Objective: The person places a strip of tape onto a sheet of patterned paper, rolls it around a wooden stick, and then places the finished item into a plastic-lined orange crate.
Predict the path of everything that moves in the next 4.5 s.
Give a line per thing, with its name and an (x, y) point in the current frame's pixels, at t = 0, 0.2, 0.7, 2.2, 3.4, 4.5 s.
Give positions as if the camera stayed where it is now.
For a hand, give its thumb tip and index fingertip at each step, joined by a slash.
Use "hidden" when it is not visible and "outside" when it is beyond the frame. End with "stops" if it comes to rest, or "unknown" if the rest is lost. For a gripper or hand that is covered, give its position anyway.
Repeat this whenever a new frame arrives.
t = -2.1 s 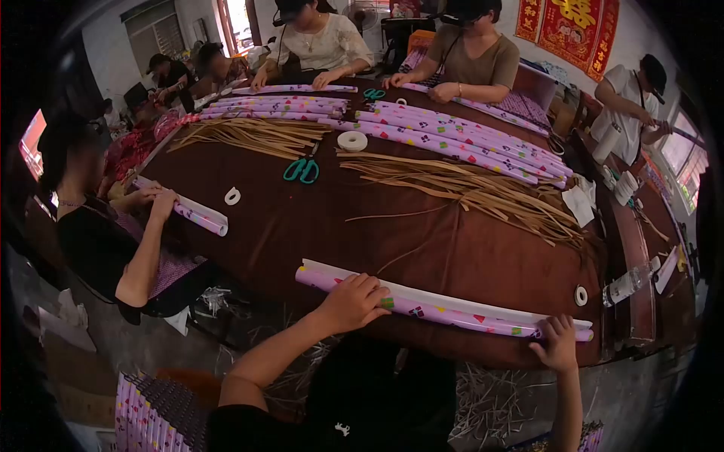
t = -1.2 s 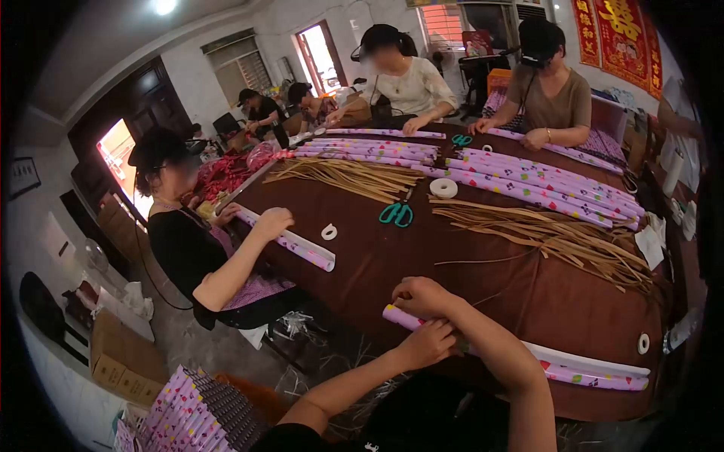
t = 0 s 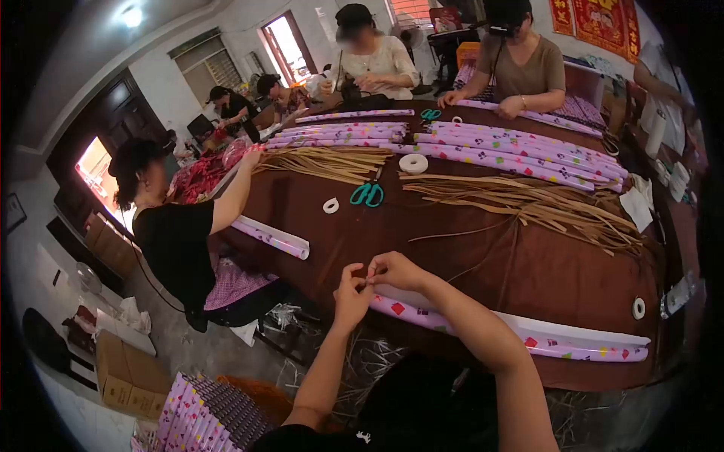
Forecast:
long flat brown strip: (482, 263) (482, 263) (482, 263) (482, 263) (482, 263) (485, 248)
left hand: (372, 285)/(361, 267) (369, 285)/(357, 264) (367, 287)/(354, 264) (450, 336)/(448, 319) (473, 343)/(480, 320) (472, 344)/(478, 323)
right hand: (370, 283)/(371, 279) (369, 283)/(369, 279) (373, 285)/(379, 280) (392, 248)/(393, 255) outside (464, 277)/(459, 271)

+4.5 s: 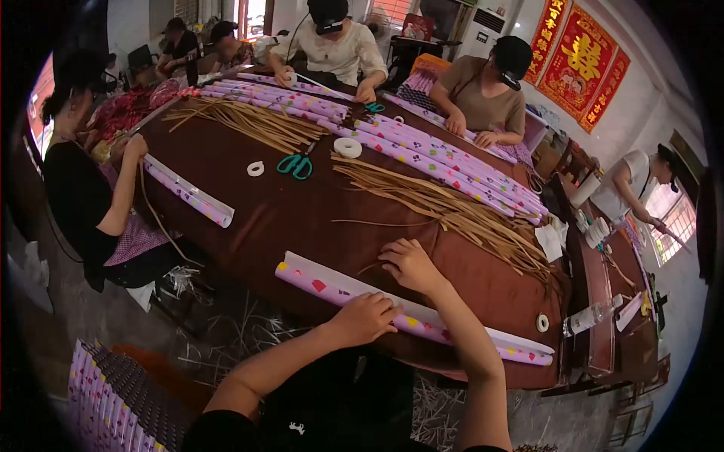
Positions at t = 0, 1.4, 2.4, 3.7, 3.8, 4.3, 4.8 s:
long flat brown strip: (409, 243) (430, 259) (508, 284) (435, 311) (400, 322) (395, 314) (393, 328)
left hand: (392, 332)/(399, 312) (386, 291)/(384, 278) (393, 288)/(389, 285) (402, 309)/(400, 286) (398, 314)/(396, 305) (396, 314)/(393, 306) (326, 287)/(325, 280)
right hand: (387, 267)/(382, 259) (391, 267)/(392, 261) (602, 252)/(607, 243) (432, 272)/(421, 272) (388, 278)/(389, 275) (360, 261)/(364, 264) (345, 284)/(351, 286)

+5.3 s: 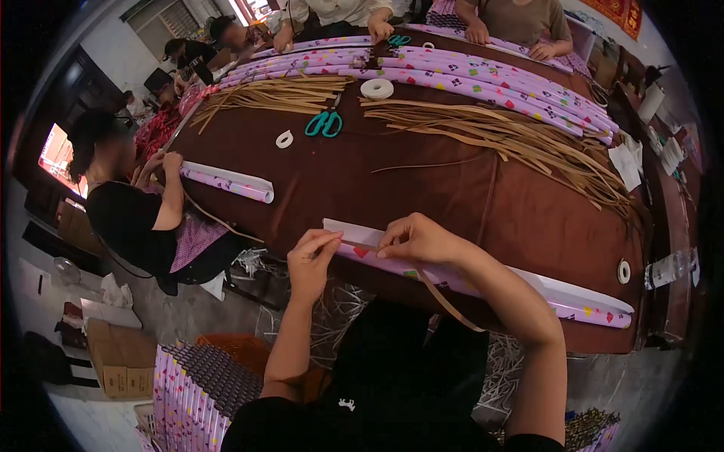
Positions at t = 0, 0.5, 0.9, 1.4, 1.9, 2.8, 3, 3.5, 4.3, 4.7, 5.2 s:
long flat brown strip: (443, 301) (445, 290) (433, 293) (443, 289) (441, 288) (439, 289) (439, 290) (438, 289) (443, 295) (472, 265) (489, 267)
left hand: (337, 242)/(340, 235) (322, 226)/(318, 215) (324, 225)/(320, 213) (325, 221)/(317, 206) (326, 222)/(316, 209) (326, 221)/(316, 212) (327, 221)/(317, 211) (376, 252)/(375, 242) stops
right hand: (380, 256)/(381, 252) (382, 245)/(387, 243) (385, 247)/(386, 245) (385, 249)/(380, 245) (387, 244)/(383, 240) (387, 243)/(383, 240) (387, 243)/(383, 240) (386, 243)/(383, 238) (401, 257)/(396, 237) (499, 275)/(505, 253) (513, 273)/(525, 256)

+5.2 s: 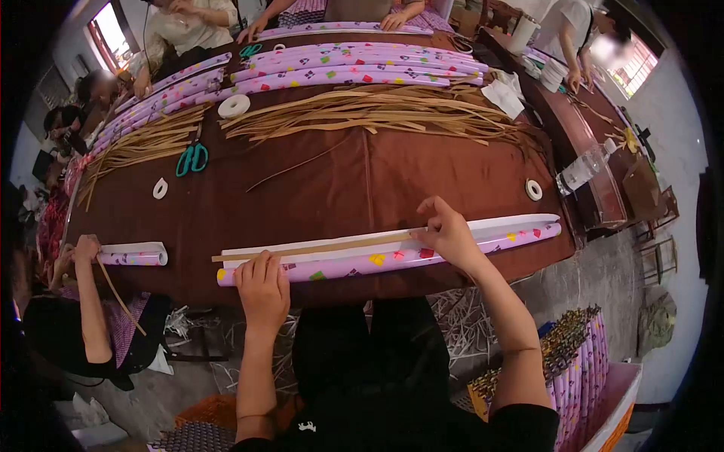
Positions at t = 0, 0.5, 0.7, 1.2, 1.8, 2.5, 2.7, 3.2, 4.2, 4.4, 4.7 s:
purple patterned paper sheet: (394, 252) (397, 252) (394, 252) (390, 251) (399, 252) (414, 253) (413, 258) stops
long flat brown strip: (390, 238) (394, 238) (390, 239) (387, 239) (397, 238) (412, 241) (411, 246) (411, 248) (411, 242) (417, 242) (420, 244)
left hand: (281, 270)/(276, 256) (288, 271)/(282, 257) (303, 268)/(289, 254) (399, 267)/(392, 246) (394, 274)/(393, 244) (382, 274)/(385, 251) (374, 280)/(376, 256) (371, 281)/(375, 256) stops
right hand: (418, 235)/(423, 214) (415, 237)/(421, 213) (415, 237)/(421, 213) (413, 239)/(420, 214) (414, 237)/(424, 213) (511, 240)/(511, 237) (547, 233)/(546, 233) (537, 219)/(542, 219) (537, 217)/(546, 210) (567, 211)/(573, 204) (460, 240)/(469, 212)

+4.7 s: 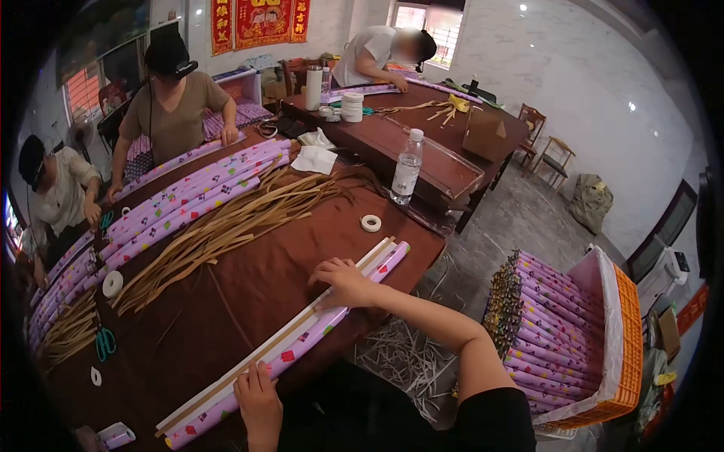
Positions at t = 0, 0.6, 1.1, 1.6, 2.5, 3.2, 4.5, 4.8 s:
right hand: (321, 310)/(314, 284) (311, 327)/(309, 317) (310, 323)/(307, 316) (303, 347)/(286, 321) (301, 355)/(293, 340) (298, 354)/(285, 333) (301, 352)/(284, 344) (299, 350)/(287, 347)

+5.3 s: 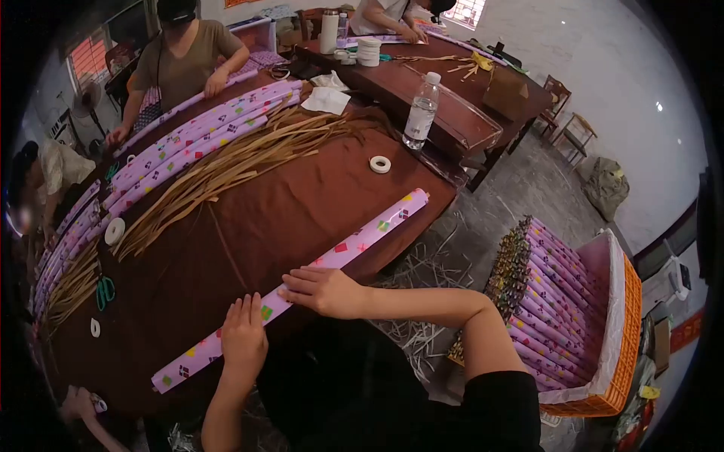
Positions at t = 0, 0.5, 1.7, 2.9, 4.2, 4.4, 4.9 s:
purple patterned paper sheet: (292, 292) (294, 288) (293, 278) (291, 280) (274, 290) (257, 301) (244, 307)
left hand: (256, 325)/(254, 296) (252, 323)/(254, 291) (252, 312)/(245, 283) (250, 308)/(249, 280) (248, 312)/(248, 281) (254, 311)/(247, 283) (260, 310)/(248, 289)
right hand: (303, 302)/(284, 292) (304, 299)/(282, 287) (422, 193)/(423, 196) (409, 200)/(404, 220) (402, 228)/(385, 224) (354, 286)/(352, 251) (285, 294)/(259, 288)

